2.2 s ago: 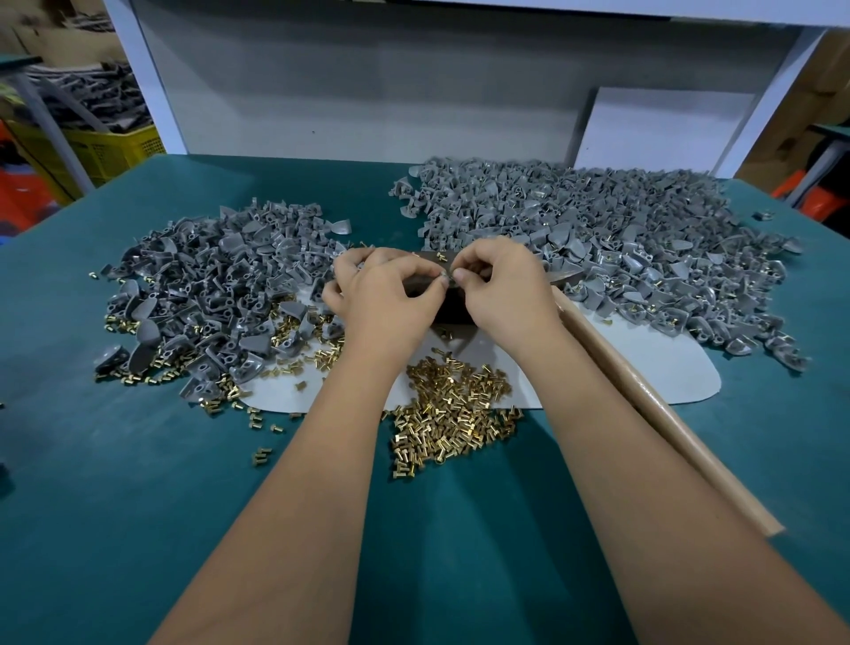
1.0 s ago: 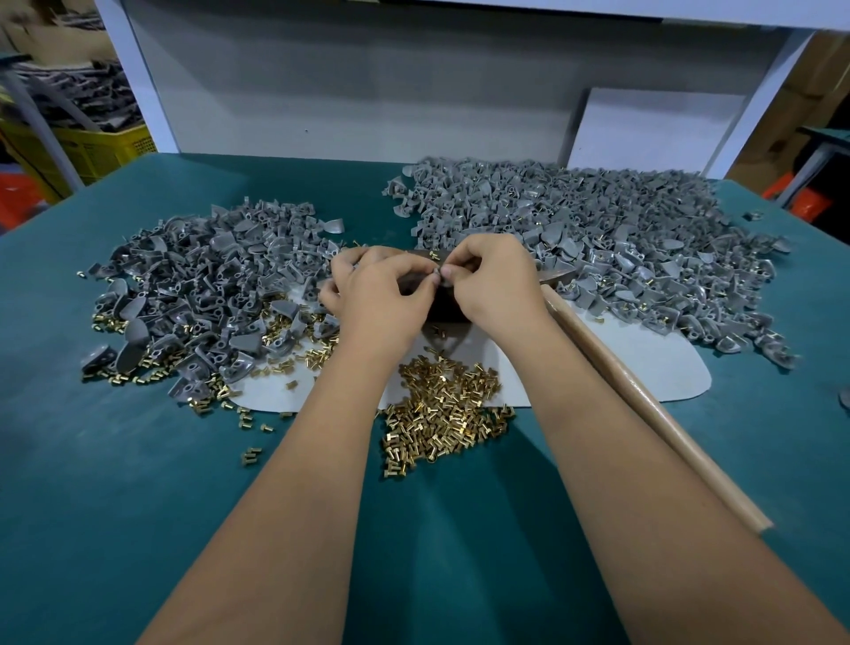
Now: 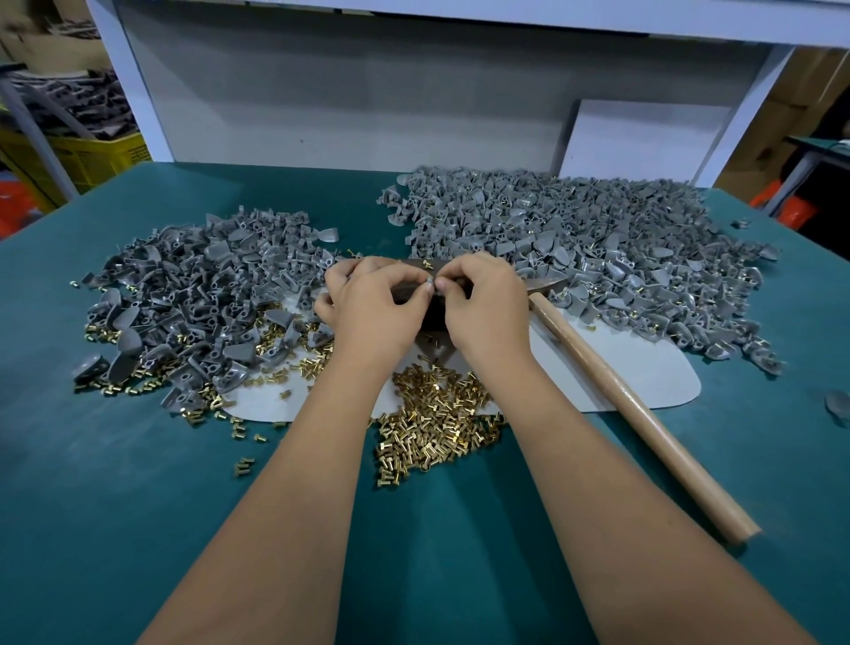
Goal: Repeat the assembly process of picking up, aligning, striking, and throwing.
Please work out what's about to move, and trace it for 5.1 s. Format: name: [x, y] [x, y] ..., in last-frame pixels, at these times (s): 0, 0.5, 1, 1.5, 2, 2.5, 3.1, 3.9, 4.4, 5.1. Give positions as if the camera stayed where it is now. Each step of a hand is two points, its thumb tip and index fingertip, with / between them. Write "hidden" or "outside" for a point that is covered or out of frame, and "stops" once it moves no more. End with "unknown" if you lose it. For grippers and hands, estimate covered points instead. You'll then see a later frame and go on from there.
wooden-handled hammer: [615, 390] [615, 390] [615, 390] [615, 390] [621, 386] [641, 352] [606, 276] [608, 309] [604, 331] [597, 335]
right hand: [445, 278]/[436, 282] [455, 266]/[443, 274] [443, 274]/[435, 282] [441, 276]/[436, 285] [570, 299]/[579, 308] [567, 288]/[589, 279] [499, 217]/[479, 182] [492, 254]/[457, 204] [493, 268]/[456, 212] [484, 272]/[451, 217]

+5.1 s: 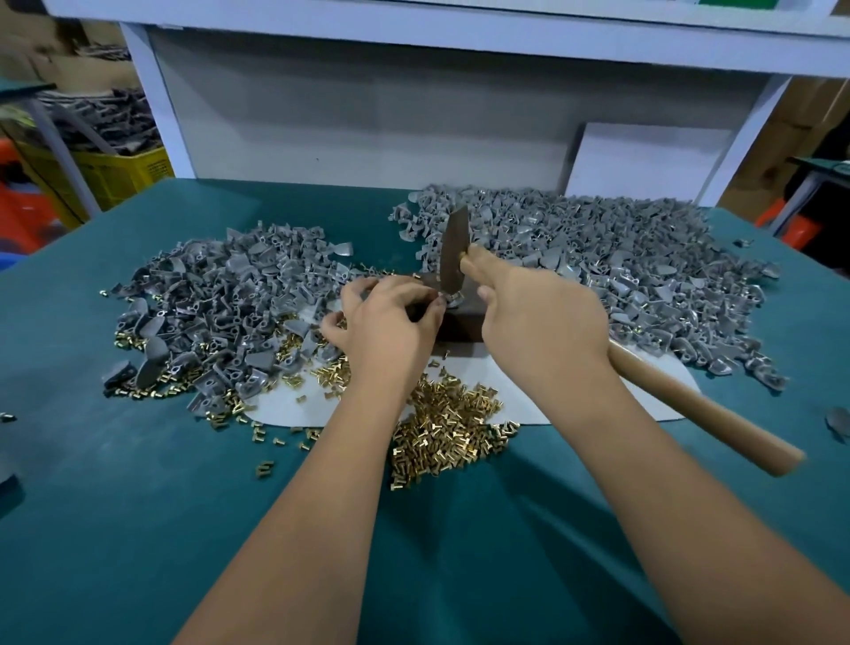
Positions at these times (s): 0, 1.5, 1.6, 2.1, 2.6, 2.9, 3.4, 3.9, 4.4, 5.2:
wooden-handled hammer: [602, 348] [631, 397] [631, 399] [625, 401] [625, 401] [623, 401] [631, 354] [606, 343] [606, 324] [597, 346]
right hand: [494, 288]/[463, 236] [562, 317]/[563, 326] [542, 293]/[544, 293] [448, 282]/[449, 292] [454, 289]/[447, 296] [569, 337]/[594, 340] [573, 294]/[577, 264] [515, 292]/[483, 232] [534, 281]/[509, 197] [539, 329]/[507, 254]

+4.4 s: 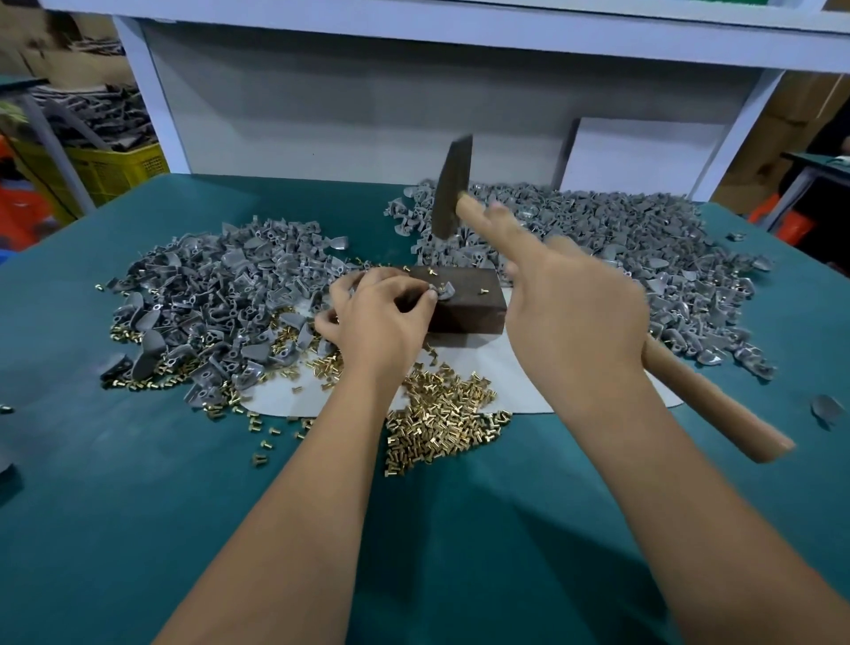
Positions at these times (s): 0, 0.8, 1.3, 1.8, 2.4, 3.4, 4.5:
wooden-handled hammer: [594, 311] [585, 335] [587, 310] [594, 308] [593, 325] [620, 378] [615, 385]
right hand: [525, 272]/[500, 188] [531, 319]/[499, 245] [518, 264]/[497, 196] [520, 271]/[492, 199] [526, 291]/[500, 216] [570, 326]/[573, 329] [455, 275]/[449, 289]

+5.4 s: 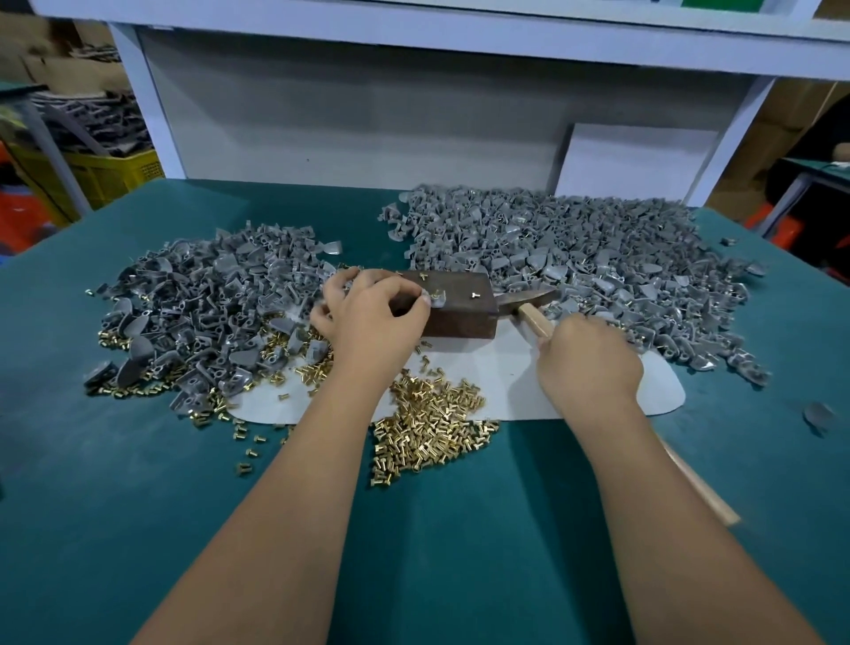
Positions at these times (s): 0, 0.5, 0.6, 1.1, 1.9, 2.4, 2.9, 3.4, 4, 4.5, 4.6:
wooden-handled hammer: [602, 391] [594, 321] [582, 312] [582, 310] [569, 341] [570, 346] [577, 322] [573, 339] [576, 346] [616, 375] [615, 387]
right hand: [552, 339]/[568, 333] [500, 263]/[486, 222] [492, 253]/[476, 213] [489, 264]/[471, 226] [501, 308]/[449, 240] [490, 293]/[452, 229] [501, 275]/[459, 203] [498, 290]/[456, 217] [496, 291]/[454, 226] [564, 310]/[560, 308] [562, 327]/[558, 337]

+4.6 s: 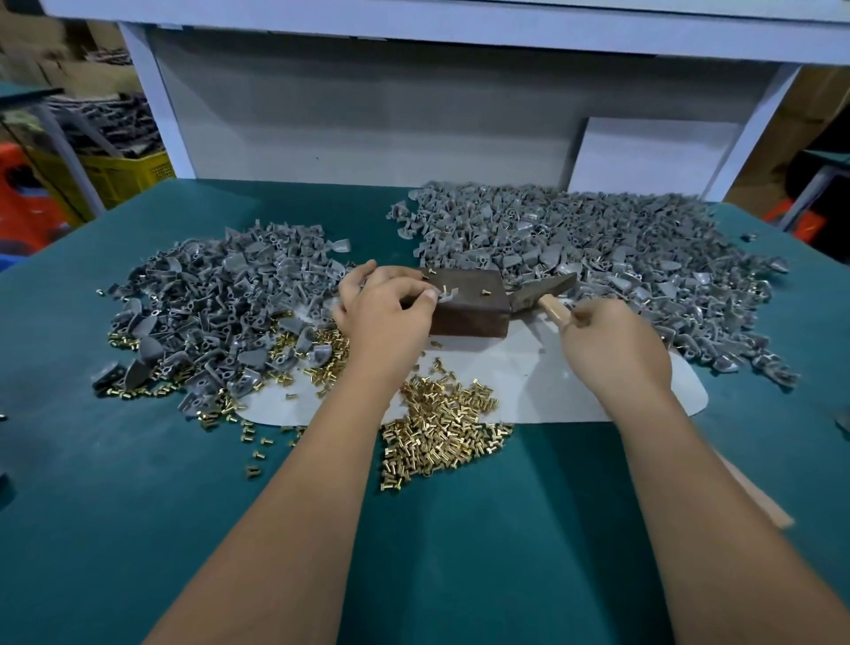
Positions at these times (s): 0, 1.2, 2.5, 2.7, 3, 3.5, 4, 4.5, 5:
small grey plastic piece: [446, 294] hidden [383, 270] [392, 271] [399, 267] [445, 287] [452, 305] [451, 292] [446, 295]
dark metal anvil block: [460, 302] [460, 302] [460, 302] [460, 302] [460, 302] [460, 302] [456, 315] stops
left hand: [431, 284]/[439, 291] [403, 292]/[425, 273] [380, 277]/[386, 251] [387, 275]/[396, 248] [406, 275]/[401, 234] [430, 285]/[435, 280] [438, 291]/[442, 289] [450, 282]/[459, 289] [433, 279]/[450, 284]
right hand: [578, 327]/[573, 337] [472, 295]/[479, 253] [423, 330]/[414, 327] [456, 309]/[438, 298] [472, 300]/[468, 290] [496, 297]/[482, 282] [479, 310]/[466, 282] [456, 293]/[451, 247] [457, 292]/[450, 285]

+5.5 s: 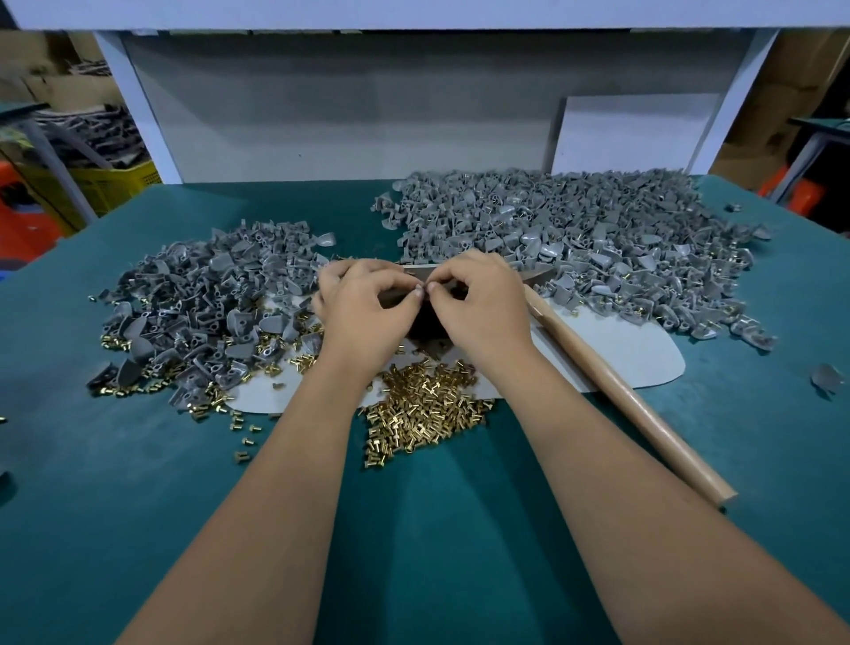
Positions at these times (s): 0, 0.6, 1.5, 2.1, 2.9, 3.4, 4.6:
wooden-handled hammer: [604, 374] [604, 374] [604, 374] [604, 374] [572, 296] [579, 300] [554, 342]
right hand: [431, 283]/[423, 286] [434, 278]/[423, 289] [432, 284]/[429, 289] [549, 252]/[544, 253] [493, 251]/[496, 246] [487, 268]/[453, 214] [493, 317]/[465, 236]

